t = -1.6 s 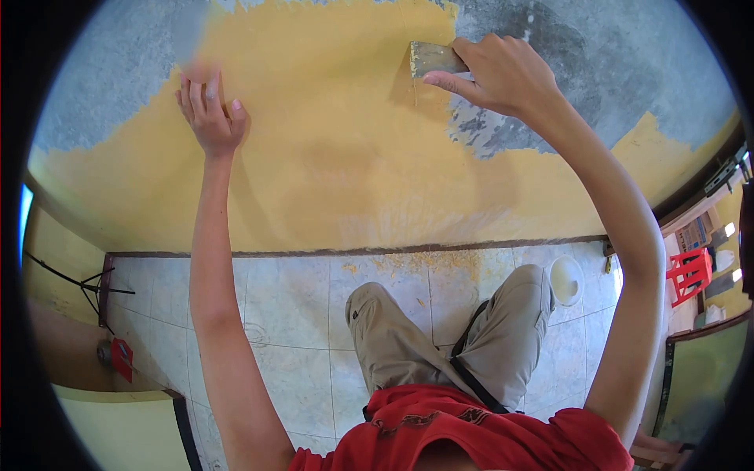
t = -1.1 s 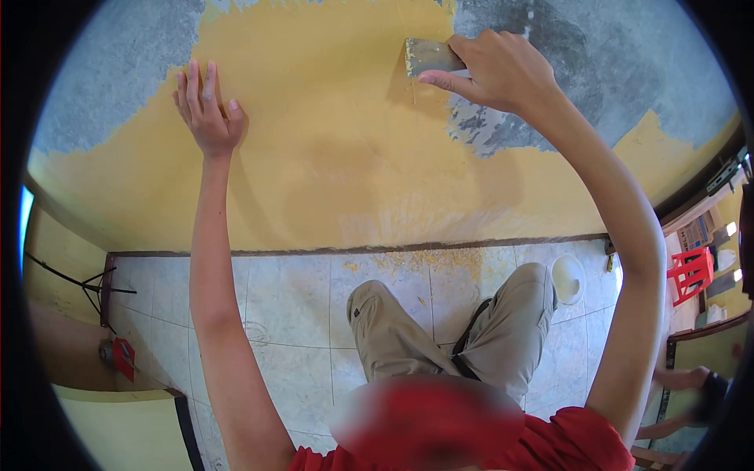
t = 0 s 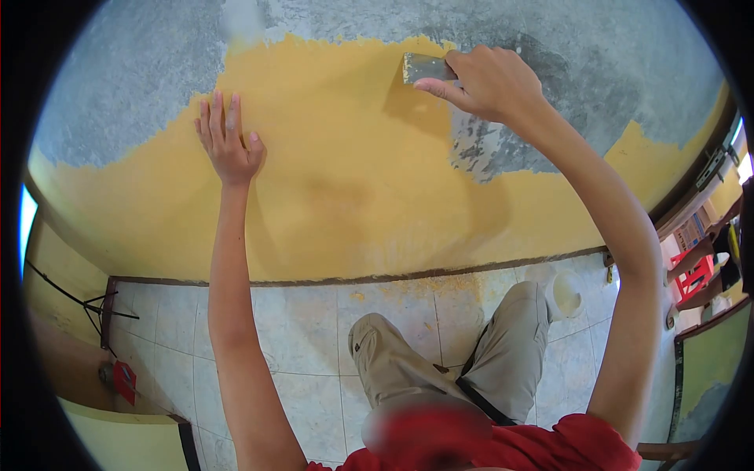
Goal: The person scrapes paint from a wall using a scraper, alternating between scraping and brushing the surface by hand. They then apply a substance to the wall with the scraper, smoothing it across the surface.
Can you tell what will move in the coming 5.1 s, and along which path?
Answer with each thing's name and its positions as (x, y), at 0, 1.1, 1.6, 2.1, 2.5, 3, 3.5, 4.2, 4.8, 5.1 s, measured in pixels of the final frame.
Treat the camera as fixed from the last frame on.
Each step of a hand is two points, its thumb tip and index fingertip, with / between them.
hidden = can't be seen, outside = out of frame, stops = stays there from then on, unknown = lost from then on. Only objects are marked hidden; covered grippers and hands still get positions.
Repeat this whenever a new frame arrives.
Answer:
metal paint scraper with yellow handle: (436, 68) hidden hidden (528, 323) (537, 297) (537, 242) (490, 48) (480, 43) (470, 40) (455, 39)
right hand: (420, 90)/(469, 82) (514, 352)/(522, 346) (529, 385)/(524, 388) (526, 328)/(530, 329) (539, 302)/(539, 302) (541, 246)/(542, 249) (495, 52)/(505, 55) (478, 53)/(502, 59) (464, 52)/(494, 57) (463, 45)/(484, 42)

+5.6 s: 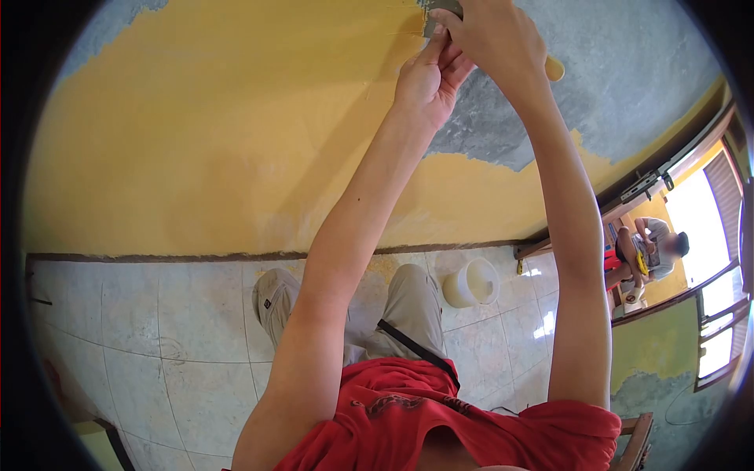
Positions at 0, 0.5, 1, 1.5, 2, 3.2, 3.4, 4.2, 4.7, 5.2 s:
metal paint scraper with yellow handle: (448, 8) (454, 20) (443, 20) (444, 7) (439, 8) (425, 5) (423, 13) (463, 80) (458, 29) (457, 22)
left hand: (433, 29)/(454, 33) (434, 30)/(451, 40) (436, 39)/(456, 42) (431, 26)/(451, 36) (422, 26)/(439, 43) (411, 20)/(420, 35) (403, 23)/(412, 37) outside outside outside
right hand: (446, 14)/(473, 24) (440, 13)/(454, 32) (435, 9)/(472, 21) (433, 12)/(465, 28) (427, 10)/(455, 34) (423, 8)/(443, 23) (415, 6)/(435, 23) (475, 77)/(475, 89) (456, 26)/(478, 42) (451, 17)/(478, 35)

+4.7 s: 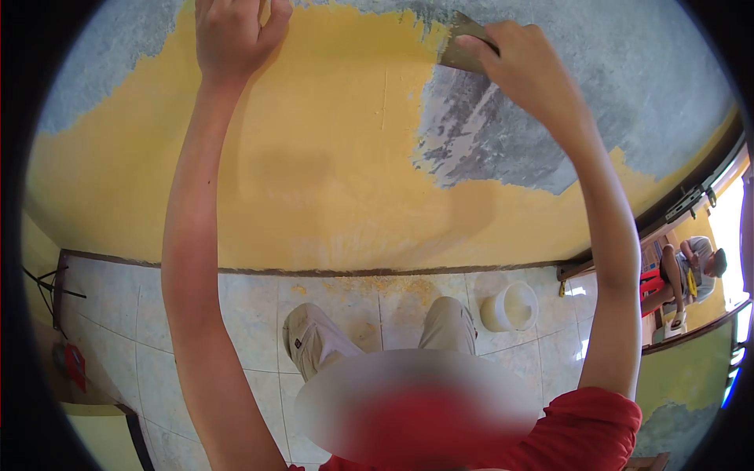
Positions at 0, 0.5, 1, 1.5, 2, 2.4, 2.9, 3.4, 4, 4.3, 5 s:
metal paint scraper with yellow handle: (469, 42) (464, 34) (472, 30) (459, 28) (453, 31) (442, 51) (440, 36) (434, 29) (437, 94) (443, 305) (439, 324)
left hand: outside outside outside outside outside outside outside outside outside outside (465, 96)/(460, 31)
right hand: (465, 39)/(495, 56) (454, 29)/(491, 47) (461, 30)/(492, 45) (460, 21)/(489, 27) (455, 21)/(488, 30) (435, 22)/(474, 31) (439, 21)/(474, 33) (426, 21)/(455, 32) (438, 97)/(443, 126) (437, 301)/(433, 297) (437, 325)/(436, 321)

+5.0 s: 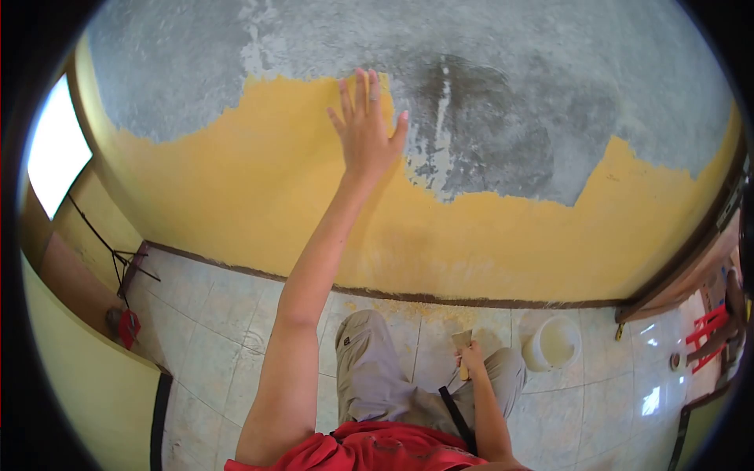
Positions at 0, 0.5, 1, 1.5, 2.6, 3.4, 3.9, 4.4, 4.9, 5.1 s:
metal paint scraper with yellow handle: (464, 346) (460, 343) (458, 342) (461, 329) (458, 327) (460, 281) (414, 84) (400, 66) (390, 70) (383, 69)
left hand: (407, 116)/(382, 76) (412, 146)/(410, 102) (382, 160)/(396, 124) (357, 213)/(380, 189) (391, 194)/(393, 160) (425, 253)/(423, 260) (399, 109)/(428, 108) (401, 84)/(414, 81) (397, 86)/(409, 82) (387, 87)/(399, 82)
right hand: (461, 346)/(462, 343) (458, 344)/(459, 343) (453, 343)/(457, 340) (458, 331)/(459, 330) (456, 327)/(455, 328) (462, 276)/(459, 284) (414, 84)/(431, 83) (396, 68)/(418, 63) (390, 74)/(414, 70) (381, 74)/(404, 68)

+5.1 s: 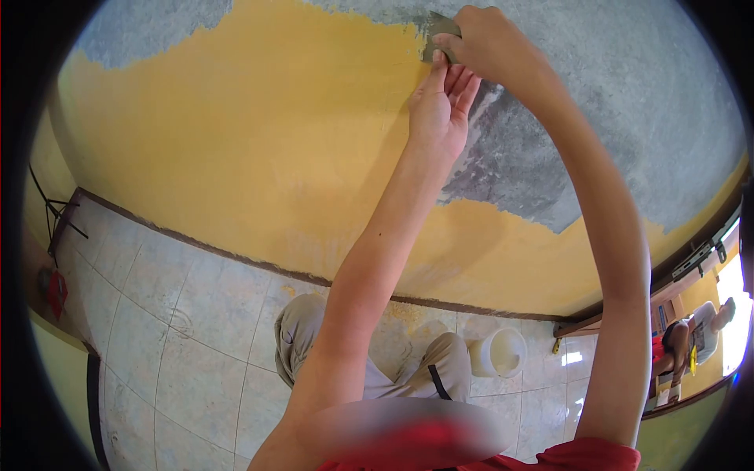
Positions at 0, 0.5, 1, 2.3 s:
metal paint scraper with yellow handle: (447, 33) (466, 63) (444, 47) (433, 44)
left hand: (441, 56)/(456, 56) (427, 158)/(435, 171) (420, 290)/(420, 275) (415, 285)/(414, 269)
right hand: (446, 38)/(470, 42) (467, 64)/(484, 66) (452, 49)/(473, 48) (434, 45)/(464, 50)

